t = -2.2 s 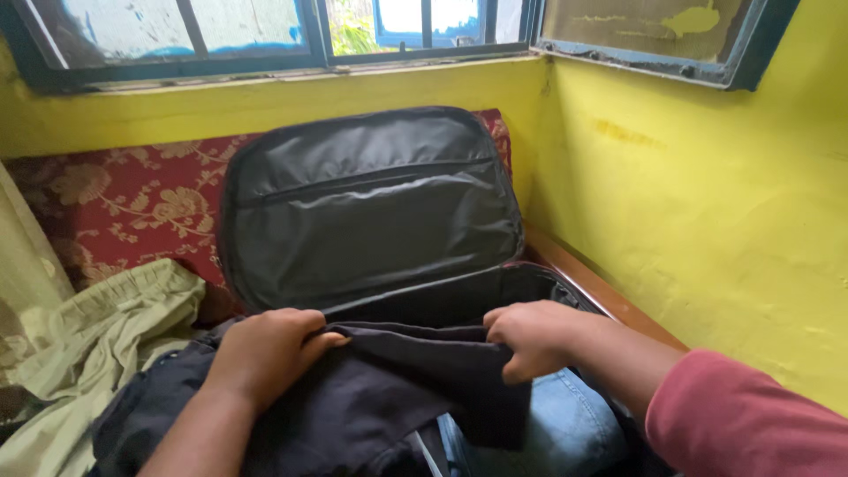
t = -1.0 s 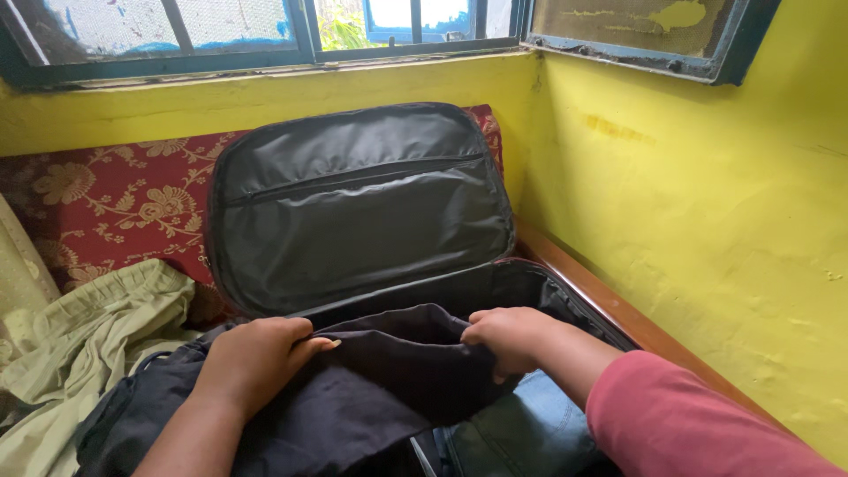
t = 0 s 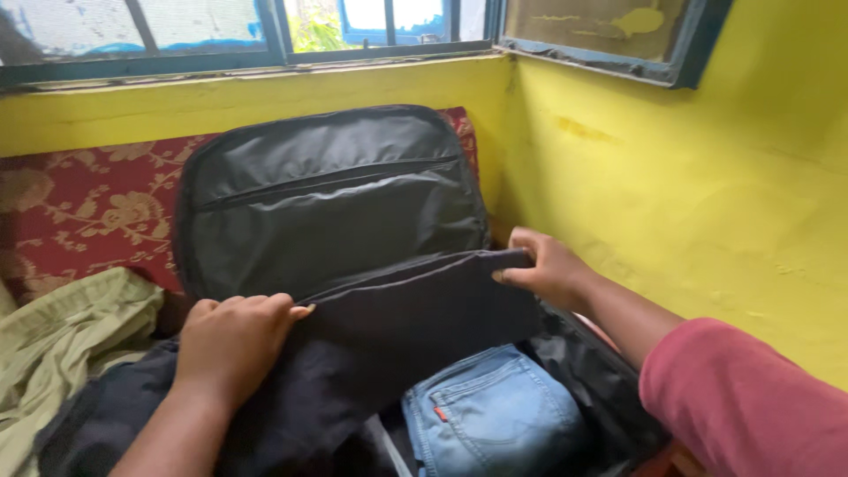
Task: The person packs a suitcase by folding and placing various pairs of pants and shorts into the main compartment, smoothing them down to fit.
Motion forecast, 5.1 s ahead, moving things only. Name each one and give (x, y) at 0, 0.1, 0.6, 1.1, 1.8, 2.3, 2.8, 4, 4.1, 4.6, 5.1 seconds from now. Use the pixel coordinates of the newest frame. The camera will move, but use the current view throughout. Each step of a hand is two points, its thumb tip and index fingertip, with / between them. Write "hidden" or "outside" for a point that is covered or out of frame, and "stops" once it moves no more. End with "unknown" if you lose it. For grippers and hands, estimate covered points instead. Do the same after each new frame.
dark grey cargo pants: (325, 378) (337, 362) (389, 334) (505, 324) (516, 373) (542, 368) (506, 393) (445, 388) (410, 397) (287, 420) (336, 403)
left hand: (303, 312)/(281, 323) (302, 306)/(280, 319) (335, 285)/(316, 305) (543, 238)/(523, 251) (474, 410)/(476, 335) (444, 398)/(452, 342) (654, 338)/(601, 279) (506, 233)/(534, 228) (478, 251)/(498, 241) (360, 307)/(366, 288) (178, 399)/(149, 381)
right hand: (495, 279)/(512, 267) (504, 268)/(511, 237) (531, 220)/(553, 171) (702, 199)/(723, 201) (791, 139)/(779, 159) outside (671, 241)/(702, 202) (565, 328)/(567, 220) (533, 349)/(537, 237) (416, 370)/(382, 290) (291, 469)/(229, 416)

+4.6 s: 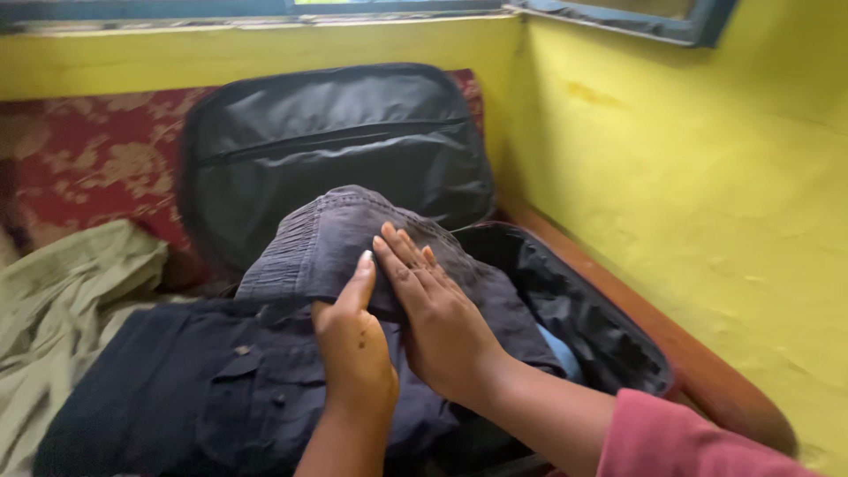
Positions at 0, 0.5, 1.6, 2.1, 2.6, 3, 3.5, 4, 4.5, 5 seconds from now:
dark grey cargo pants: (292, 358) (338, 348) (336, 359) (350, 351) (299, 366) (329, 365) (241, 369) (331, 360) (338, 402) (343, 376)
left hand: (360, 258)/(366, 242) (192, 339)/(164, 323) (137, 443)/(143, 391) (139, 391)/(119, 419) (183, 370)/(161, 342) (302, 376)/(267, 334) (342, 353)/(330, 304) (320, 365)/(283, 325) (329, 346)/(318, 295) (317, 358)/(294, 321)
right hand: (412, 319)/(381, 242) (296, 405)/(239, 356) (179, 428)/(170, 370) (275, 398)/(284, 343) (317, 356)/(336, 304) (377, 353)/(391, 304) (350, 345)/(357, 287) (370, 353)/(379, 309) (347, 339)/(353, 291) (384, 345)/(403, 303)

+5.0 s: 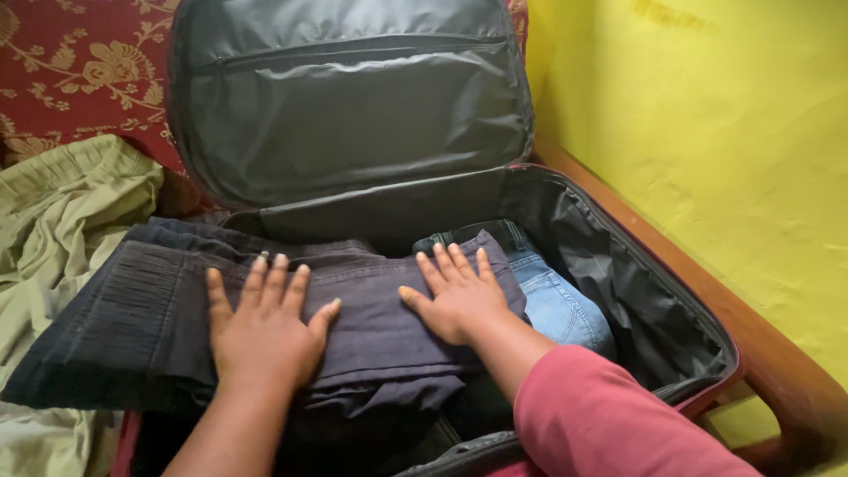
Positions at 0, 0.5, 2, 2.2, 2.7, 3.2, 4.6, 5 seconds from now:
dark grey cargo pants: (355, 325) (353, 330) (361, 307) (349, 305) (371, 305) (324, 217) (252, 264) (299, 290)
left hand: (328, 304)/(301, 263) (302, 279)/(281, 232) (180, 273)/(129, 289) (170, 267)/(103, 294) (139, 193)/(128, 227) (195, 164)/(125, 83) (65, 245)/(152, 196) (140, 247)/(206, 244)
right hand: (401, 294)/(421, 250) (418, 260)/(452, 210) (169, 369)/(224, 277) (114, 426)/(194, 287) (182, 313)/(192, 240) (298, 88)/(282, 39) (410, 99)/(395, 24) (393, 227)/(367, 195)

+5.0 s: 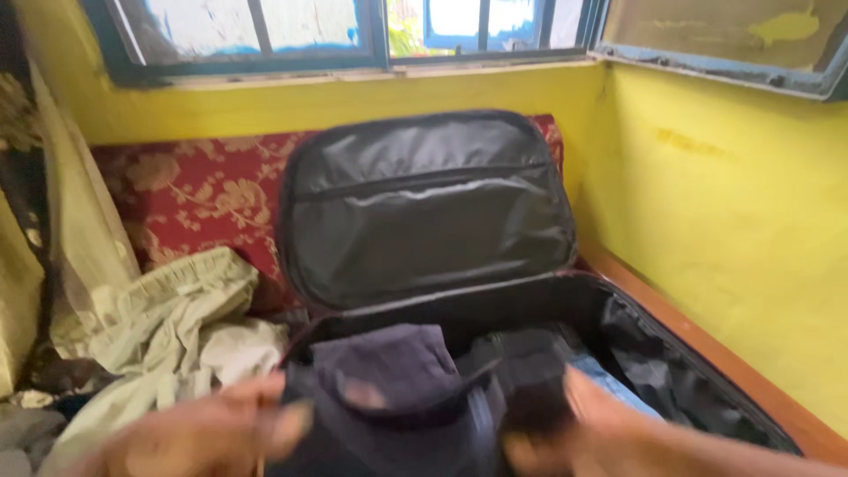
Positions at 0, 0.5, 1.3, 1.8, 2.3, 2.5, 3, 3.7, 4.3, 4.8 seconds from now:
dark grey cargo pants: (404, 404) (391, 411) (394, 436) (410, 434) (395, 460) (400, 458) (408, 451) (395, 441) (404, 435) (393, 450)
left hand: (288, 361)/(325, 355) (331, 321)/(324, 334) (341, 351)/(320, 359) (402, 372)/(388, 333) (408, 408)/(387, 347) (395, 402)/(380, 343) (417, 392)/(406, 365) (379, 380)/(360, 341) (394, 387)/(380, 348) (382, 399)/(377, 344)
right hand: (489, 359)/(463, 326) (427, 330)/(426, 334) (381, 369)/(410, 316) (419, 351)/(431, 317) (371, 369)/(376, 324) (367, 381)/(368, 342) (423, 361)/(429, 327) (390, 387)/(396, 342) (418, 367)/(431, 332) (378, 401)/(380, 361)

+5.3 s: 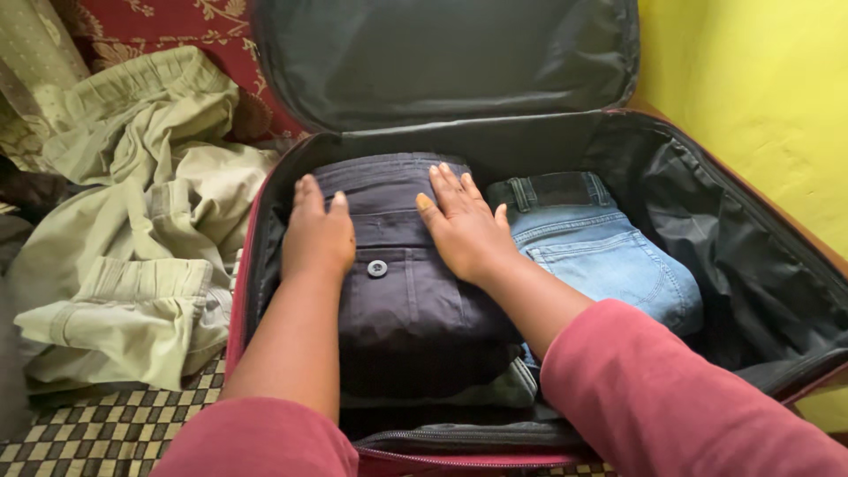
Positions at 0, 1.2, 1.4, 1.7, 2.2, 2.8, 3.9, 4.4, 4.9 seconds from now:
dark grey cargo pants: (404, 272) (401, 271) (402, 274) (405, 275) (422, 277) (409, 281) (406, 275) (411, 265) (396, 271)
left hand: (342, 186)/(309, 165) (400, 219)/(390, 176) (398, 219)/(388, 176) (396, 222)/(385, 181) (410, 221)/(386, 176) (394, 216)/(375, 174) (392, 217)/(364, 173) (418, 228)/(408, 185) (367, 185)/(338, 147)
right hand: (420, 205)/(437, 169) (402, 206)/(409, 170) (399, 208)/(406, 170) (398, 212)/(405, 176) (435, 195)/(455, 159) (390, 209)/(407, 170) (404, 219)/(413, 174) (431, 193)/(456, 151) (424, 205)/(421, 150)

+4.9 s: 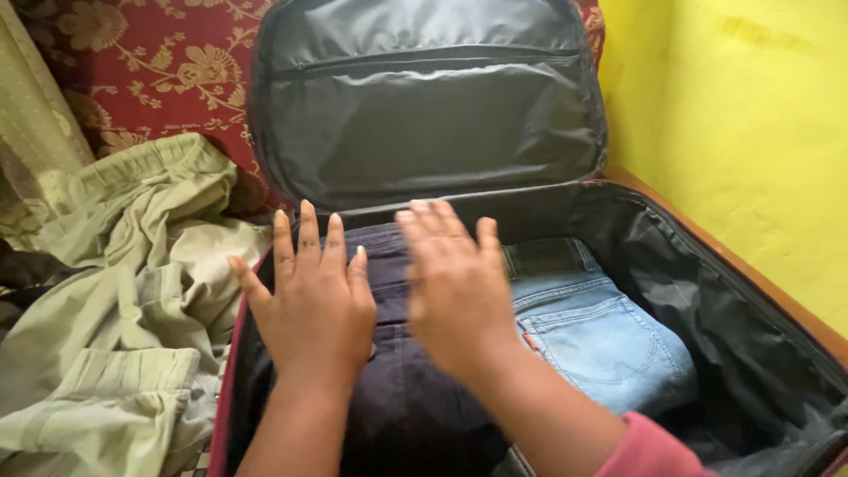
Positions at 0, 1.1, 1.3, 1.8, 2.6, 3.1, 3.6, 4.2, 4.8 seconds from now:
dark grey cargo pants: (391, 351) (401, 346) (399, 339) (411, 353) (392, 311) (391, 328) (387, 293) (406, 323) (424, 320)
left hand: (359, 263)/(330, 227) (381, 287)/(344, 253) (366, 279)/(310, 244) (408, 292)/(387, 249) (371, 297)/(339, 264) (319, 274)/(304, 273) (312, 286)/(266, 319) (366, 307)/(356, 346) (374, 306)/(382, 281)
right hand: (417, 283)/(412, 228) (404, 297)/(423, 247) (413, 287)/(436, 238) (414, 295)/(423, 242) (406, 465)/(376, 325) (429, 409)/(394, 336) (450, 309)/(431, 262) (440, 402)/(440, 351) (469, 264)/(502, 248)

